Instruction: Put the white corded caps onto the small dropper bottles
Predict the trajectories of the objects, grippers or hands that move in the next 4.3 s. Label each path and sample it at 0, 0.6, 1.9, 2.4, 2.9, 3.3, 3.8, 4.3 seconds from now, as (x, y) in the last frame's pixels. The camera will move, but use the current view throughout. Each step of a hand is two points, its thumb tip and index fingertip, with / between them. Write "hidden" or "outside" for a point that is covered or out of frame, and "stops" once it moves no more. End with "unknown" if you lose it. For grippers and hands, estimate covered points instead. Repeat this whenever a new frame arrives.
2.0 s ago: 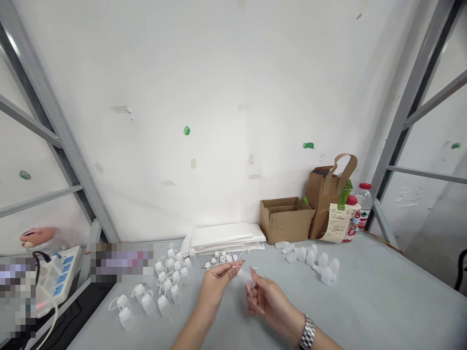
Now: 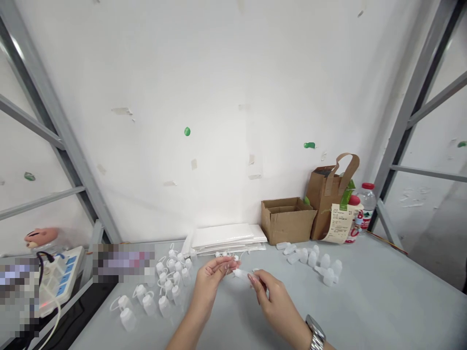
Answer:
small translucent dropper bottle: (246, 275) (244, 278) (245, 288) (195, 288) (188, 288) stops
white corded cap: (238, 272) (236, 274) (235, 278) (194, 280) (187, 281) stops
small translucent dropper bottle: (289, 250) (289, 250) (289, 250) (289, 250) (289, 250) (284, 253) (277, 258) (254, 268)
left hand: (231, 261)/(233, 260) (229, 261)/(229, 258) (232, 265)/(233, 254) (258, 325)/(267, 301) (238, 304)/(245, 288) (220, 273)/(225, 263) (236, 278)/(242, 273) (233, 269)/(231, 271)
right hand: (251, 276)/(252, 291) (248, 281)/(248, 291) (245, 290)/(242, 286) (200, 293)/(204, 295) (224, 280)/(213, 274) (292, 257)/(286, 259) (284, 259)/(275, 259) (255, 259)/(258, 262)

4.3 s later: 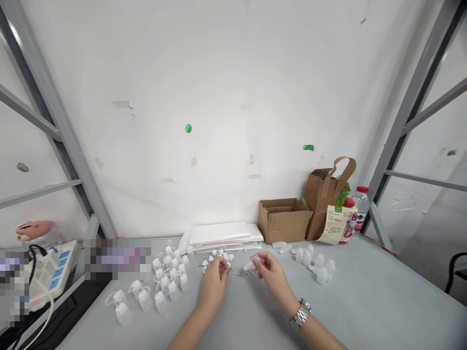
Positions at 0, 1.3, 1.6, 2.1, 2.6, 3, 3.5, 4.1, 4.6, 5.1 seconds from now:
small translucent dropper bottle: (250, 265) (241, 274) (243, 275) (242, 277) (242, 275) (239, 276) stops
white corded cap: (227, 269) (236, 265) (237, 266) (236, 268) stops
left hand: (230, 266)/(228, 268) (234, 263)/(236, 258) (236, 266)/(239, 259) (236, 265)/(239, 263) (232, 267)/(236, 258) (230, 268)/(233, 263) (231, 270)/(235, 260) stops
right hand: (252, 256)/(254, 260) (239, 278)/(238, 277) (243, 281)/(243, 283) (249, 278)/(243, 286) (250, 277)/(244, 284) (248, 282)/(240, 285) (248, 281)/(241, 286) (239, 282)/(241, 289) (236, 283)/(238, 289) (236, 283)/(237, 289)

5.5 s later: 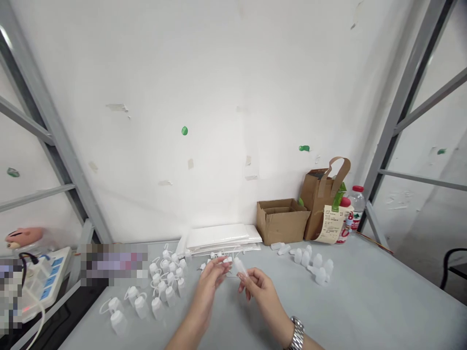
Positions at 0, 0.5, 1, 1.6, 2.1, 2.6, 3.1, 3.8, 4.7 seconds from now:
small translucent dropper bottle: (241, 267) (245, 265) (244, 267) (242, 271) (244, 273) (244, 278) (240, 272) (243, 267) (242, 278)
white corded cap: (227, 261) (214, 272) hidden hidden hidden hidden hidden hidden hidden
white corded cap: hidden (209, 262) (230, 265) (233, 268) (236, 269) (236, 272) (232, 267) (235, 262) (235, 271)
left hand: (223, 265)/(226, 258) (209, 275)/(211, 270) (232, 265)/(231, 263) (232, 264)/(231, 263) (232, 267)/(230, 262) (235, 267)/(233, 260) (231, 264)/(229, 259) (235, 274)/(231, 280) (234, 268)/(230, 262)
right hand: (240, 272)/(241, 281) (242, 269)/(244, 273) (248, 273)/(246, 270) (254, 273)/(242, 270) (254, 279)/(239, 275) (246, 262)/(242, 282) (240, 274)/(239, 277) (247, 265)/(249, 279) (246, 264)/(245, 296)

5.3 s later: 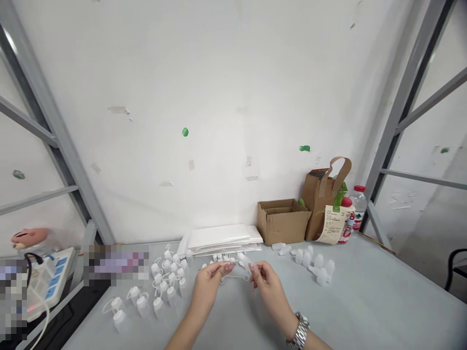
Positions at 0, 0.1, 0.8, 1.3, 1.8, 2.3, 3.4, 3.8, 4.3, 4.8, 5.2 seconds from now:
small translucent dropper bottle: (247, 265) (247, 266) (242, 275) (243, 274) (243, 274) (242, 276) (240, 269) (237, 277) (189, 266) (188, 275) (190, 275)
white corded cap: (242, 259) (242, 259) (231, 268) (232, 268) (233, 266) (232, 269) (231, 263) (234, 275) (191, 257) (189, 267) (190, 269)
small translucent dropper bottle: (285, 251) (285, 251) (285, 251) (285, 251) (285, 251) (285, 251) (285, 251) (285, 251) (285, 251) (285, 251) (275, 256)
left hand: (231, 262)/(232, 262) (228, 260)/(229, 255) (218, 258)/(220, 253) (217, 257)/(221, 254) (224, 260)/(225, 259) (225, 261)/(227, 261) (237, 267)/(238, 267) (239, 278)/(243, 272) (245, 291)/(248, 270) (242, 287)/(247, 270) (223, 278)/(227, 266)
right hand: (250, 263)/(251, 275) (250, 265)/(251, 275) (242, 279)/(243, 287) (242, 278)/(243, 286) (243, 278)/(244, 286) (242, 280)/(245, 289) (248, 268)/(241, 271) (240, 268)/(238, 274) (194, 248)/(191, 258) (194, 257)/(190, 257) (274, 250)/(269, 253)

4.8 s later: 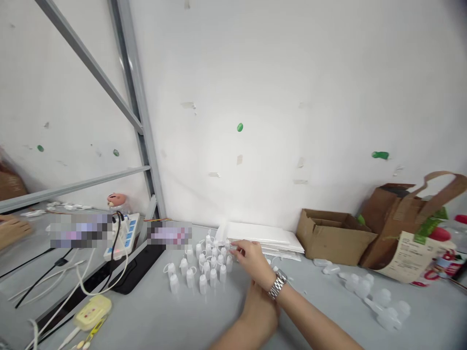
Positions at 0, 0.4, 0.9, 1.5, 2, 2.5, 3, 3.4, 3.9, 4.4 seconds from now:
small translucent dropper bottle: (331, 269) (319, 272) (303, 275) (281, 279) (275, 285) (275, 283) (283, 277) (276, 283) stops
white corded cap: hidden hidden (255, 266) (264, 266) (271, 272) (271, 271) (268, 265) (271, 273) (275, 274) (277, 272)
left hand: (280, 293)/(286, 277) (260, 277)/(263, 266) (256, 278)/(261, 279) (265, 264)/(264, 265) (275, 270)/(273, 270) (271, 267)/(271, 270) (269, 264)/(268, 268) (269, 262)/(268, 265) (279, 268)/(280, 268) (278, 271)/(281, 265)
right hand: (234, 249)/(230, 247) (319, 266)/(312, 267) (318, 266)/(311, 267) (278, 283)/(276, 280) (275, 289)/(272, 288) (276, 290)/(272, 281) (282, 280)/(279, 279) (277, 291)/(272, 282) (276, 289)/(274, 282) (278, 287)/(276, 282)

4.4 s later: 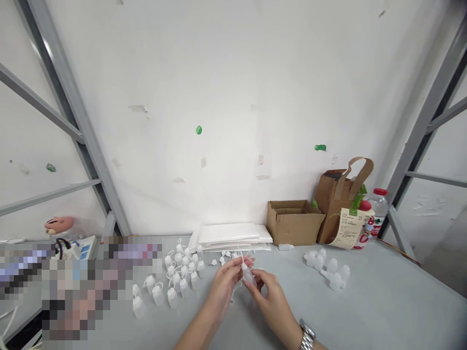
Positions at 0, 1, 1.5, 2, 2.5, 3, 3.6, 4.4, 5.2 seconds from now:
right hand: (246, 280)/(246, 275) (247, 278)/(250, 277) (247, 278)/(249, 281) (247, 279)/(248, 284) (248, 280)/(249, 286) (246, 278)/(246, 287) (247, 279)/(245, 286) (248, 279)/(254, 284) (247, 284)/(250, 290)

